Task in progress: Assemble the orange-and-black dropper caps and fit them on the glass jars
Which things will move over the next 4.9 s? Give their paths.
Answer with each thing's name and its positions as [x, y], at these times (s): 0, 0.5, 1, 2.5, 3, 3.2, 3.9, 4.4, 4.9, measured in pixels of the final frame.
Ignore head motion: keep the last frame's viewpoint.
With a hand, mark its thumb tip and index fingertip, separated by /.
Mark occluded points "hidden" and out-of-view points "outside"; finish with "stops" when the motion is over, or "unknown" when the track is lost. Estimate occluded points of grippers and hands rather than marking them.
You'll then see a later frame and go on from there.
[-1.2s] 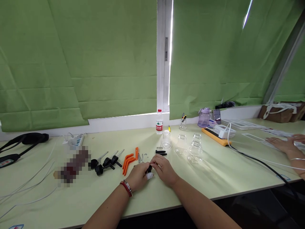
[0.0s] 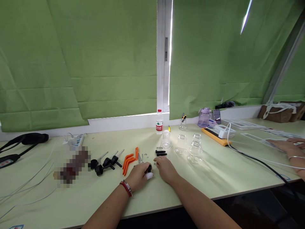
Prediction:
black plastic tube piece: [149, 169] [149, 168] [148, 169] [153, 171] [142, 174] [141, 173] [140, 171] [140, 169] hidden
black plastic tube piece: [162, 155] [162, 155] [162, 155] [162, 155] [162, 155] [162, 155] [161, 155] [156, 162] [149, 165]
left hand: [151, 175]/[150, 174] [151, 174]/[150, 173] [151, 173]/[151, 173] [145, 185]/[145, 161] [143, 184]/[142, 167] [144, 184]/[142, 169] [143, 182]/[141, 168] [145, 173]/[143, 162] [150, 166]/[152, 165]
right hand: [159, 164]/[153, 162] [153, 164]/[147, 159] [152, 165]/[148, 160] [153, 165]/[153, 163] [141, 169]/[142, 165] [140, 169]/[140, 166] [165, 157]/[161, 156] [159, 163]/[156, 163] [155, 163]/[152, 163]

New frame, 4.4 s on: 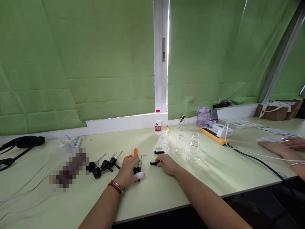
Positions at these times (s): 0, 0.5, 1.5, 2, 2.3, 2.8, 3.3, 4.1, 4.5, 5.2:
black plastic tube piece: [154, 163] [148, 167] [146, 168] stops
left hand: [144, 175]/[142, 163] [148, 167]/[150, 166] [148, 172]/[149, 169] [148, 171]/[149, 169] [148, 172]/[149, 169] stops
right hand: [158, 164]/[155, 164] [154, 164]/[151, 164] [156, 162]/[152, 164] [155, 164]/[149, 164] [157, 164]/[152, 163] [158, 164]/[154, 164] [158, 164]/[154, 164] [158, 161]/[154, 160] [160, 160]/[155, 160] [156, 166]/[155, 168]

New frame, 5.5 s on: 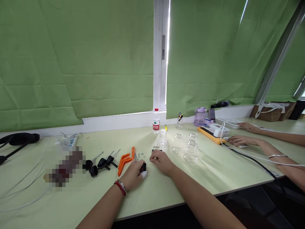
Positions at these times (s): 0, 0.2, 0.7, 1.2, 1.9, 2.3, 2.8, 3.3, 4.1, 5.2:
black plastic tube piece: [157, 151] [157, 151] [157, 151] [157, 151] [157, 151] [157, 151] [157, 151] [157, 151] [154, 155] [144, 173]
small metal spring: [152, 159] [147, 160] [145, 162] [146, 161] hidden hidden hidden hidden hidden hidden
small metal spring: [156, 148] [156, 148] [156, 148] [156, 148] [156, 148] [156, 148] [156, 148] [156, 148] [156, 148] [152, 153]
left hand: [145, 172]/[146, 170] [145, 172]/[145, 171] [145, 172]/[144, 171] [145, 172]/[145, 171] [145, 172]/[146, 169] [145, 173]/[146, 170] [145, 172]/[145, 171] [145, 183]/[144, 163] [146, 177]/[142, 164] [146, 169]/[145, 172]
right hand: [151, 160]/[150, 162] [147, 160]/[147, 161] [146, 163]/[145, 163] [148, 160]/[147, 161] [150, 156]/[146, 152] [146, 161]/[143, 158] [145, 168]/[145, 166] [143, 167]/[143, 163] [157, 156]/[154, 155] [157, 151]/[154, 152]

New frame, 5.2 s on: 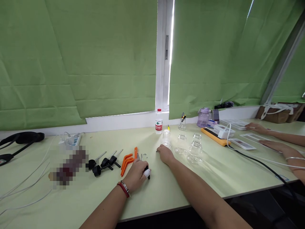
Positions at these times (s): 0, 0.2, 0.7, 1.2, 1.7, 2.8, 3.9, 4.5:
small metal spring: [155, 154] [154, 155] [155, 159] [157, 160] [158, 159] [159, 157] [151, 162] [151, 163]
left hand: [149, 170]/[149, 173] [149, 171]/[148, 173] [151, 174]/[151, 173] [149, 176]/[152, 164] [151, 176]/[151, 173] stops
right hand: [160, 152]/[157, 153] [158, 157]/[153, 156] [156, 159]/[152, 159] [158, 160]/[155, 159] [159, 161]/[156, 160] [160, 160]/[157, 157] [150, 165]/[150, 165] [151, 165]/[150, 165]

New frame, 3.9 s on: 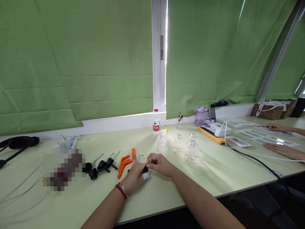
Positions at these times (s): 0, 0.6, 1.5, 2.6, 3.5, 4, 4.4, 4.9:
left hand: [148, 174]/[147, 175] [148, 174]/[147, 175] [148, 175]/[146, 176] [147, 174]/[145, 175] [147, 174]/[146, 176] [148, 175]/[147, 176] [144, 181]/[143, 161] [151, 183]/[149, 166]
right hand: [147, 166]/[147, 167] [147, 167]/[147, 166] [152, 177]/[149, 175] [149, 159]/[147, 159] [146, 165]/[143, 166] [145, 171]/[147, 170] [147, 166]/[149, 166] [148, 166]/[149, 168]

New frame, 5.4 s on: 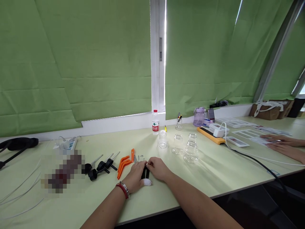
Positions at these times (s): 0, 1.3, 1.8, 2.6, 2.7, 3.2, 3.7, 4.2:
black plastic tube piece: [144, 173] hidden hidden [159, 154] [159, 154] [159, 154] [159, 154] hidden
black plastic tube piece: [148, 173] hidden hidden [162, 153] [162, 153] [162, 153] [162, 153] hidden
orange angled plastic piece: [132, 154] [132, 154] [132, 154] [132, 153] [133, 152] [133, 152] [132, 151] [144, 143]
black knob with long metal rod: [109, 163] [109, 163] [110, 162] [111, 161] [111, 161] [111, 159] [111, 158] [117, 151]
left hand: [151, 183]/[149, 163] [123, 156]/[123, 152] [112, 154]/[111, 152] [116, 161]/[111, 164] [115, 161]/[111, 164] [113, 160]/[111, 163] [113, 158]/[111, 162] [119, 153]/[118, 150]

